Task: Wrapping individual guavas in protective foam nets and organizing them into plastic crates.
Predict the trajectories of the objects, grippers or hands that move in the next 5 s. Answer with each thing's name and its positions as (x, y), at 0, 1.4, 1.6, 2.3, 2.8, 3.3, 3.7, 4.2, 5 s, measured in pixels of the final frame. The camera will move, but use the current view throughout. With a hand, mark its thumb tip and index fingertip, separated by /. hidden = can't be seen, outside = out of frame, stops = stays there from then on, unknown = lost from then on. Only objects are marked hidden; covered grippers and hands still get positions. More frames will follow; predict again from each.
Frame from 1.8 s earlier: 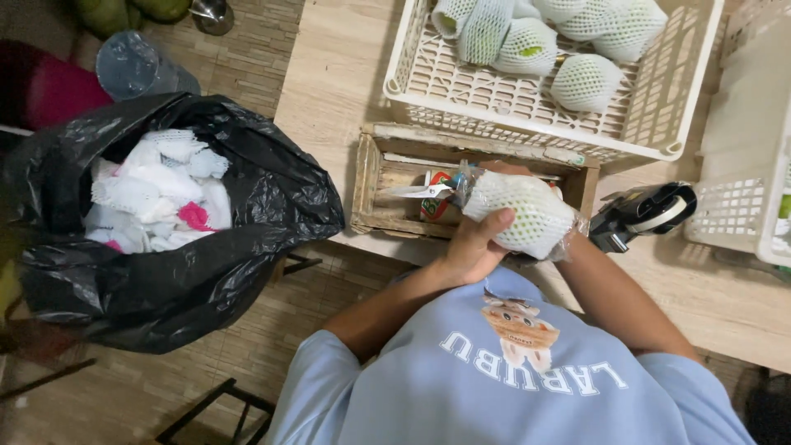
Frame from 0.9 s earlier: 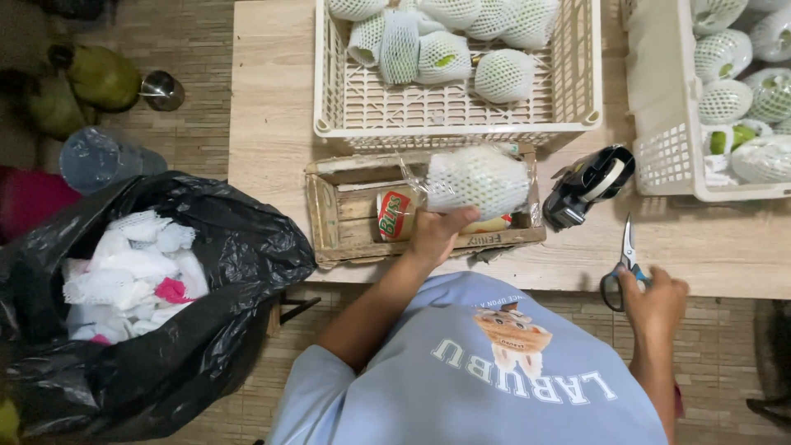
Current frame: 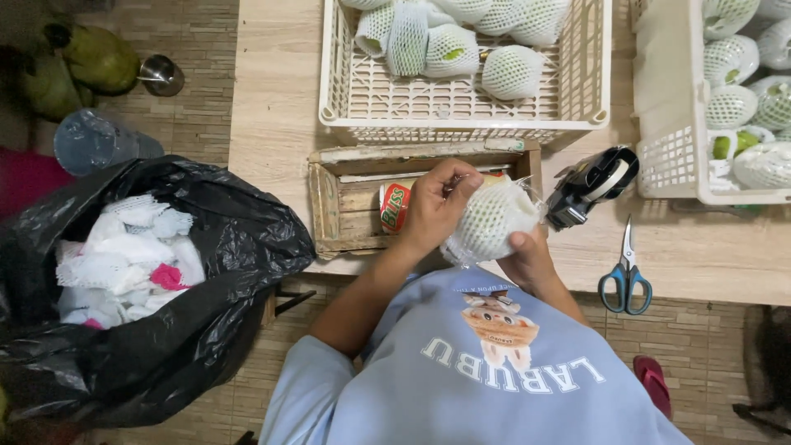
guava in white foam net: (492, 219) (517, 219) (517, 223) (491, 242) (482, 236) (481, 244) (479, 246) (478, 248) (502, 224)
left hand: (481, 174)/(485, 175) (442, 210)/(442, 214) (426, 183)/(429, 174) (496, 196)/(497, 195) (475, 199)/(478, 195) (474, 220)/(478, 215) (462, 247)/(465, 239) (467, 228)/(468, 223) (468, 193)/(480, 192)
right hand: (512, 230)/(496, 181) (519, 252)/(523, 177) (521, 265)/(534, 181) (483, 286)/(492, 207) (474, 265)/(489, 204) (474, 270)/(480, 209) (471, 276)/(473, 211) (475, 279)/(475, 214) (481, 264)/(529, 191)

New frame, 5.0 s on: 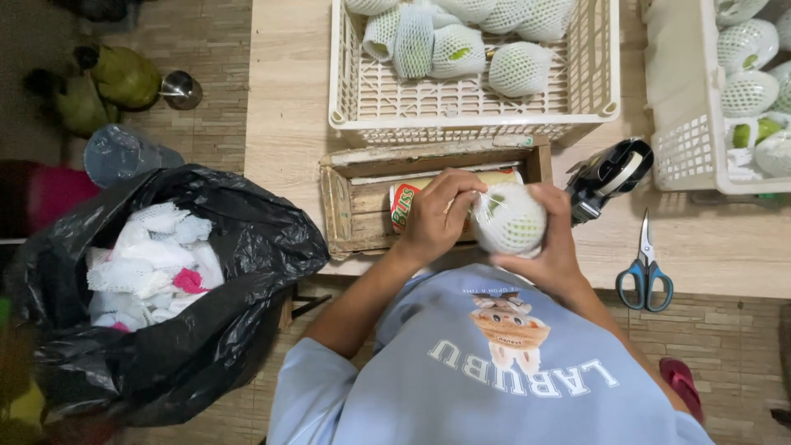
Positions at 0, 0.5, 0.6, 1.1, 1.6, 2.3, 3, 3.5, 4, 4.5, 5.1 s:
guava in white foam net: (508, 220) (515, 239) (510, 241) (523, 231) (505, 230) (488, 245) (498, 210) (570, 157) (660, 124) (649, 135) (650, 137)
black tape dispenser: (608, 179) (608, 179) (608, 179) (608, 179) (608, 179) (608, 179) (608, 179) (608, 179) (626, 191) (614, 177) (614, 177)
left hand: (472, 190)/(484, 189) (482, 220)/(493, 219) (483, 215)/(488, 214) (496, 213)/(494, 204) (489, 204)/(489, 200) (473, 215)/(486, 217) (493, 205)/(482, 188) (548, 153)/(556, 158) (651, 138)/(633, 116) (654, 149)/(621, 130) (653, 148)/(627, 133)
right hand: (490, 262)/(535, 187) (565, 227)/(498, 193) (557, 233)/(500, 193) (592, 214)/(520, 172) (587, 235)/(570, 161) (532, 256)/(480, 187) (478, 245)/(526, 203) (593, 216)/(669, 210) (593, 210)/(641, 192) (642, 190)/(630, 191) (610, 221)/(600, 229)

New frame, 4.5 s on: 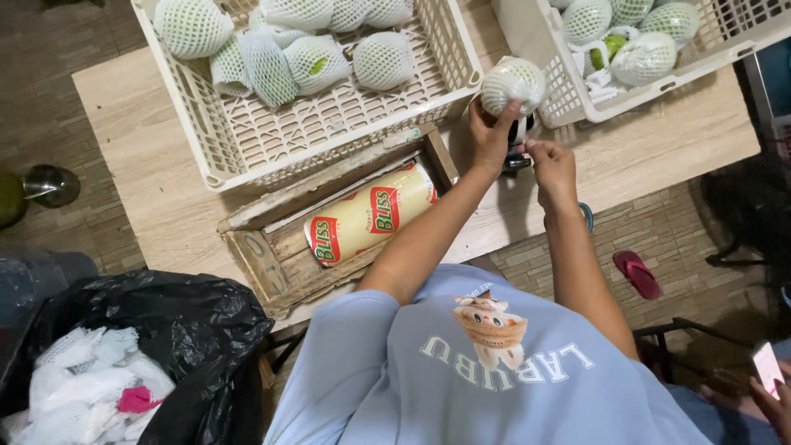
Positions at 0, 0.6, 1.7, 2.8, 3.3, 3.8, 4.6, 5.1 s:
guava in white foam net: (513, 88) (513, 92) (457, 121) (453, 126) (450, 125) (439, 129) (430, 152) (436, 201)
left hand: (521, 101)/(490, 89) (518, 102)/(494, 93) (469, 120)/(440, 91) (456, 126)/(436, 100) (448, 128)/(429, 101) (430, 138)/(414, 102) (426, 192)/(398, 120) (416, 206)/(409, 179)
right hand: (528, 137)/(519, 142) (517, 170)/(512, 180) (501, 110)/(467, 109) (491, 126)/(473, 134) (481, 136)/(482, 148) (480, 125)/(490, 143) (478, 121)/(461, 147) (472, 213)/(441, 145)

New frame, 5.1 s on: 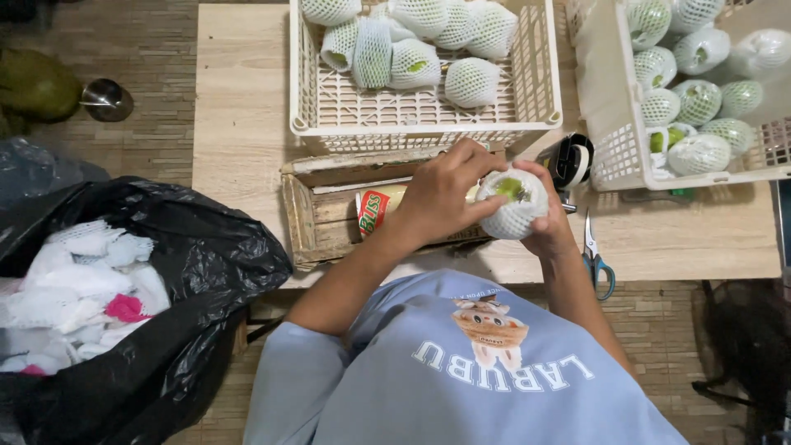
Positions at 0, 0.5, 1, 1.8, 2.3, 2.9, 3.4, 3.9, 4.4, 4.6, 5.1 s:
guava in white foam net: (512, 204) (515, 205) (505, 211) (488, 216) (467, 196) (463, 193) (459, 230) (458, 195) (474, 207) (515, 179) (595, 133)
black tape dispenser: (566, 169) (566, 169) (566, 169) (566, 169) (566, 169) (566, 169) (566, 169) (566, 169) (566, 169) (566, 169) (575, 191)
left hand: (500, 197)/(506, 170) (498, 192)/(508, 198) (489, 196)/(486, 192) (479, 189)/(489, 186) (451, 155)/(467, 155) (433, 161)/(448, 158) (458, 200)/(468, 198) (430, 184)/(431, 181) (460, 193)/(469, 196) (498, 166)/(508, 170) (592, 141)/(575, 130)
right hand: (538, 226)/(521, 164) (531, 219)/(516, 165) (523, 227)/(507, 172) (543, 186)/(468, 191) (501, 196)/(459, 181) (538, 190)/(534, 192) (505, 194)/(442, 202) (442, 235)/(480, 166) (450, 245)/(513, 184) (548, 213)/(558, 179) (571, 195)/(566, 198)

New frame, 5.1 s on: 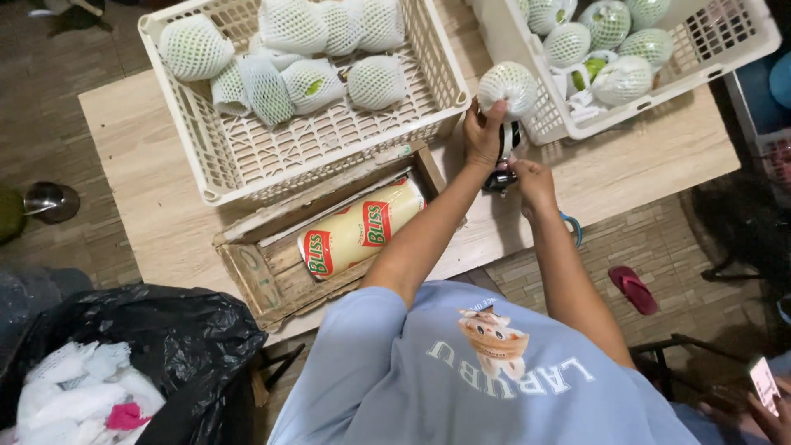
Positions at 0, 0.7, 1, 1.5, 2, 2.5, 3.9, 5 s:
guava in white foam net: (508, 90) (504, 93) (513, 95) (482, 117) (484, 127) (477, 132) (466, 143) outside
left hand: (506, 101)/(490, 92) (504, 104)/(485, 91) (506, 104)/(488, 90) (487, 135)/(454, 95) (462, 136)/(458, 103) (477, 142)/(447, 114) (414, 132)/(438, 114) (307, 131)/(309, 126)
right hand: (508, 157)/(505, 161) (501, 195)/(498, 206) (501, 197)/(500, 208) (498, 141)/(498, 158) (483, 139)/(497, 160) (492, 132)/(481, 175) (445, 178)/(482, 113) (358, 113)/(341, 58)

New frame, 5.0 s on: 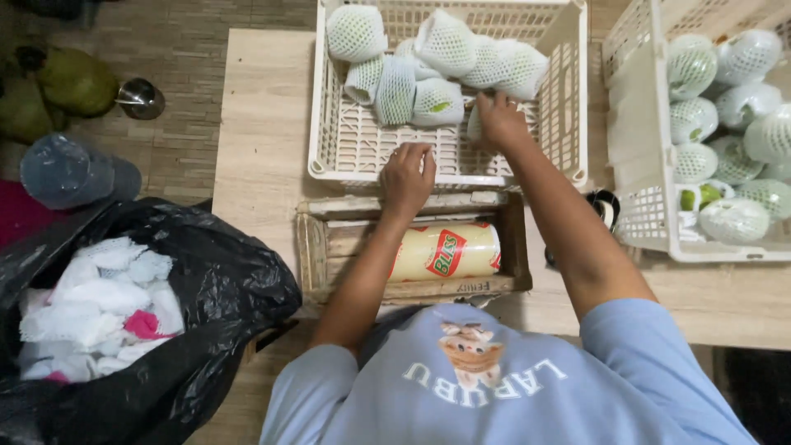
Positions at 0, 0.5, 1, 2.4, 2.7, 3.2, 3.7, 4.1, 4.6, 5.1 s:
guava in white foam net: (487, 125) (505, 127) (483, 191) (503, 242) (486, 228) (438, 217) (457, 228) (531, 236) (563, 247) (539, 267)
left hand: (428, 152)/(431, 149) (510, 179)/(457, 111) (447, 165)/(475, 157) (488, 283)/(491, 279) (472, 278)/(476, 271) (411, 200)/(430, 193) (427, 214)/(450, 211) (382, 253)/(363, 233) (387, 243)/(375, 215) (479, 222)/(474, 221)
right hand: (470, 151)/(478, 98) (553, 102)/(501, 108) (508, 226)/(534, 195) (482, 255)/(533, 235) (465, 242)/(513, 226) (471, 259)/(512, 224) (450, 265)/(498, 206) (581, 246)/(535, 209) (604, 264)/(577, 226) (552, 304)/(537, 226)

